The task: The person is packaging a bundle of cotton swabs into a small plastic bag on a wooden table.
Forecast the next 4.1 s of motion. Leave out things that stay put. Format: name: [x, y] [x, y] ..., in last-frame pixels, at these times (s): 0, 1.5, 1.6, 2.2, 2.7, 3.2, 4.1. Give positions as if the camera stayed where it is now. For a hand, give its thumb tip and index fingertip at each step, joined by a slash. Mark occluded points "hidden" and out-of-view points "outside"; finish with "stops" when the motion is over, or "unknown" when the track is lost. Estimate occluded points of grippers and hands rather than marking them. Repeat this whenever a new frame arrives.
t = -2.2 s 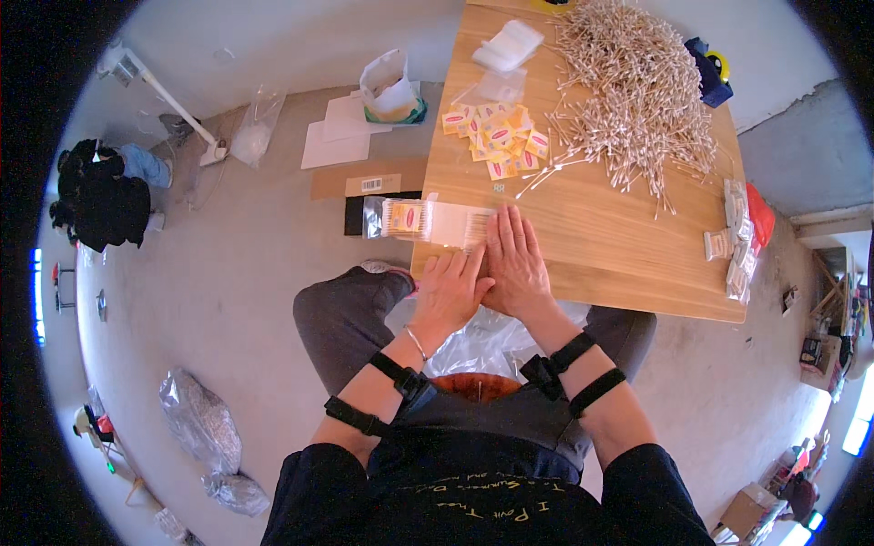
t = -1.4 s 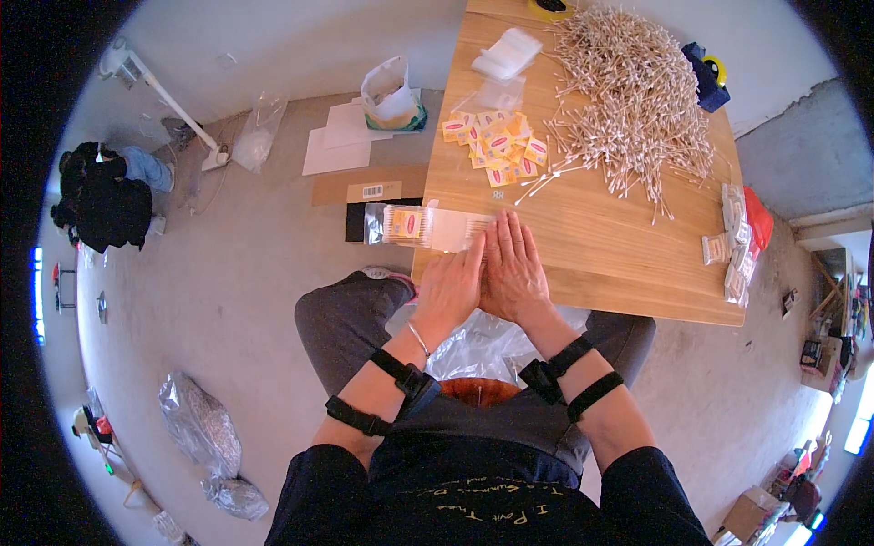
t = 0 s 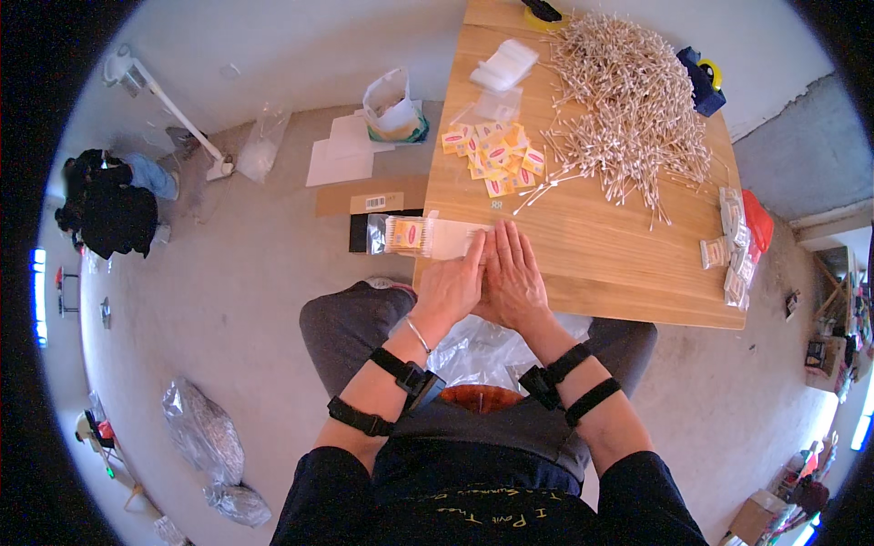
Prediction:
bundle of cotton swabs: [485, 240] [472, 246] [472, 246] [467, 244] [463, 244] stops
left hand: [480, 267]/[476, 232] [455, 238]/[460, 212] [455, 238]/[461, 211] [443, 227]/[452, 207] [448, 229]/[453, 208] [450, 220]/[457, 201] [438, 224]/[447, 204]

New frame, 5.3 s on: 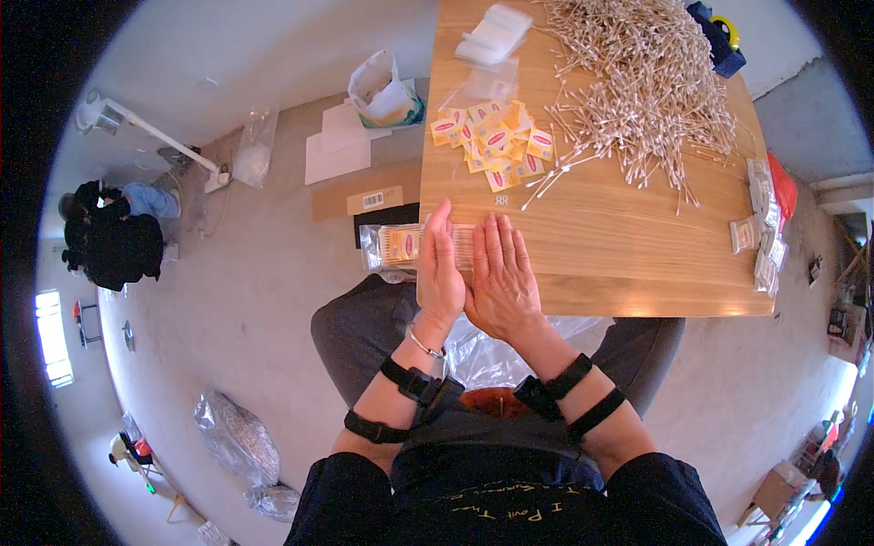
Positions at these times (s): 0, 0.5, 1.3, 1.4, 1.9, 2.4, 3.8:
small clear plastic bag with yellow label: [395, 246] [395, 246] [406, 245] [409, 245] [412, 248] [410, 246] [405, 242]
bundle of cotton swabs: [464, 247] [464, 246] [456, 247] [455, 248] [437, 248] [449, 247] hidden
left hand: [442, 229]/[451, 203] [441, 230]/[451, 204] [382, 234]/[370, 208] [387, 231]/[379, 208] [387, 231]/[395, 210] [370, 221]/[383, 200] [408, 231]/[409, 230]
right hand: [463, 277]/[484, 228] [457, 274]/[483, 226] [451, 281]/[480, 227] [448, 280]/[476, 227] [424, 281]/[449, 227] [467, 235]/[487, 190] [430, 226]/[431, 193]

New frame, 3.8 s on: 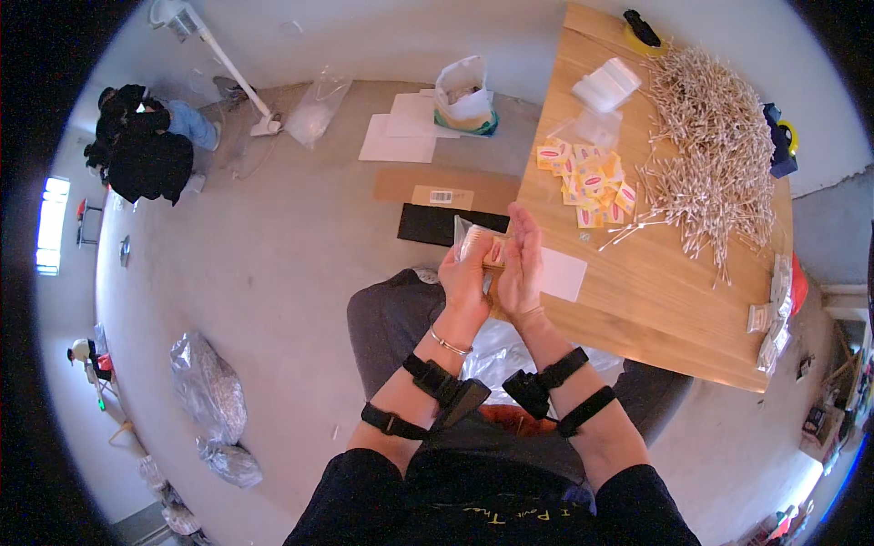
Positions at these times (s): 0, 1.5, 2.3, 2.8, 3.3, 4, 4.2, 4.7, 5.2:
left hand: [486, 237]/[485, 237] [492, 263]/[492, 269] [496, 237]/[497, 237] [489, 264]/[487, 270] [478, 242]/[481, 243] [493, 238]/[487, 242] [493, 231]/[487, 241] [489, 222]/[500, 248] [489, 246]/[493, 259]

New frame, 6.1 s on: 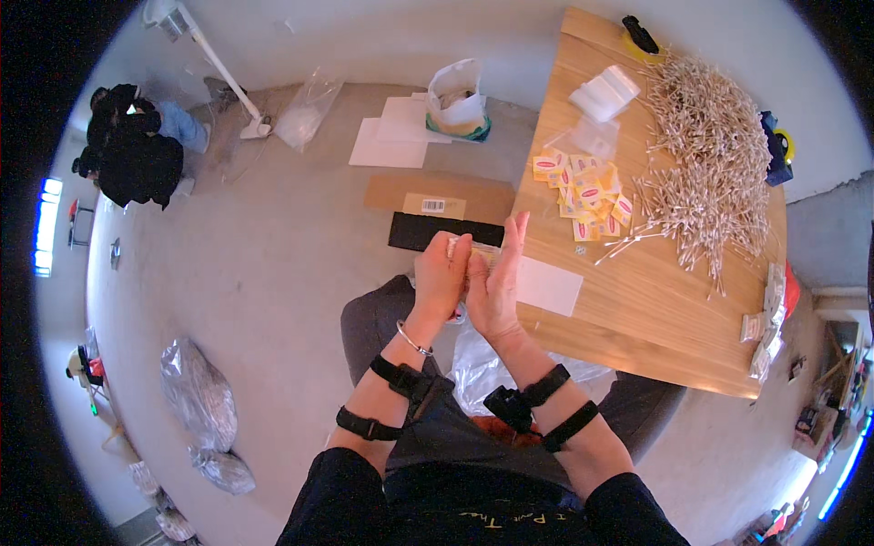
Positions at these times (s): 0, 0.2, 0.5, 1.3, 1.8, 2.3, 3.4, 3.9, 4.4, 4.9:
small clear plastic bag with yellow label: [464, 257] [444, 255] [465, 284] [584, 401] [586, 420] [585, 437] [574, 426] [574, 424] [576, 408] [578, 404]
left hand: [469, 237]/[459, 246] [428, 227]/[430, 243] [445, 258]/[445, 271] [590, 381]/[591, 374] [591, 444]/[608, 424] [608, 450]/[626, 413] [573, 433]/[588, 403] [578, 441]/[593, 415] [578, 444]/[593, 412] [590, 424]/[603, 385]
right hand: [481, 257]/[512, 218] [494, 247]/[531, 215] [519, 232]/[459, 243] [647, 365]/[611, 357] [701, 455]/[601, 377] [641, 511]/[574, 428] [604, 454]/[625, 453] [613, 435]/[616, 423] [638, 411]/[629, 400] [614, 413]/[624, 388]

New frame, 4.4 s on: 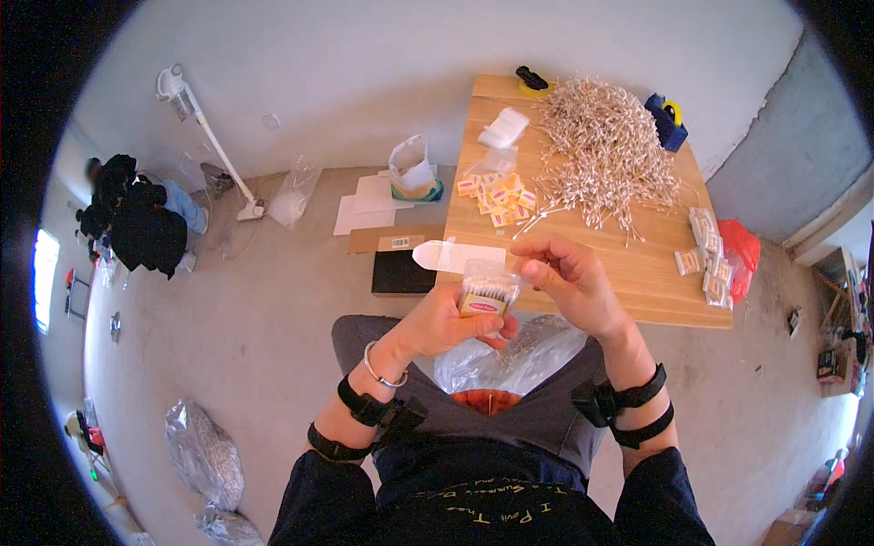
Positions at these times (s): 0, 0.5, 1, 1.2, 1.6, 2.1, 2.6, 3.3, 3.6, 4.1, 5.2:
small clear plastic bag with yellow label: [489, 293] [485, 283] [481, 287] [488, 288] [493, 285] [507, 273] [526, 276] [529, 289] stops
left hand: [500, 321]/[510, 302] [504, 303]/[509, 280] [500, 304]/[510, 283] [506, 309]/[516, 287] [510, 310]/[520, 298] [507, 281]/[509, 257] [521, 274]/[523, 269] [527, 288]/[523, 289] [524, 288]/[522, 290] [525, 284]/[524, 285] [520, 287]/[517, 288]
right hand: [522, 266]/[516, 266] [508, 277]/[509, 259] [502, 286]/[503, 269] [502, 295]/[499, 276] [511, 289]/[501, 266] [524, 271]/[522, 262] [533, 273]/[532, 268] [534, 293]/[534, 291] stops

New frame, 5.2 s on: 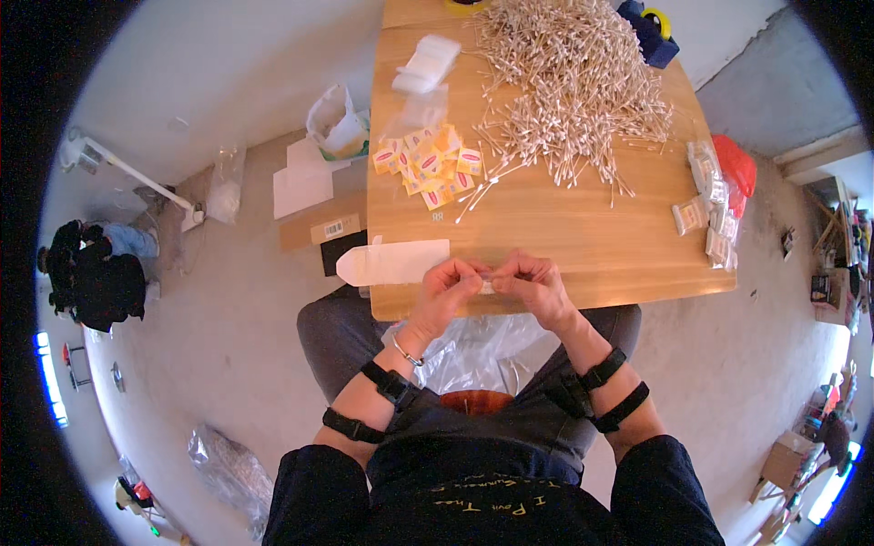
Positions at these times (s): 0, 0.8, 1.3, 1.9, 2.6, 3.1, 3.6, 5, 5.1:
left hand: [477, 281]/[474, 283] [473, 295]/[483, 284] [476, 300]/[487, 282] [476, 294]/[488, 276] [477, 292]/[486, 274] [485, 283]/[487, 268] [481, 269]/[481, 268] stops
right hand: [497, 284]/[497, 284] [516, 293]/[500, 278] [512, 303]/[500, 282] [511, 296]/[500, 272] [508, 294]/[499, 267] [499, 281]/[500, 270] [499, 268]/[499, 267] stops

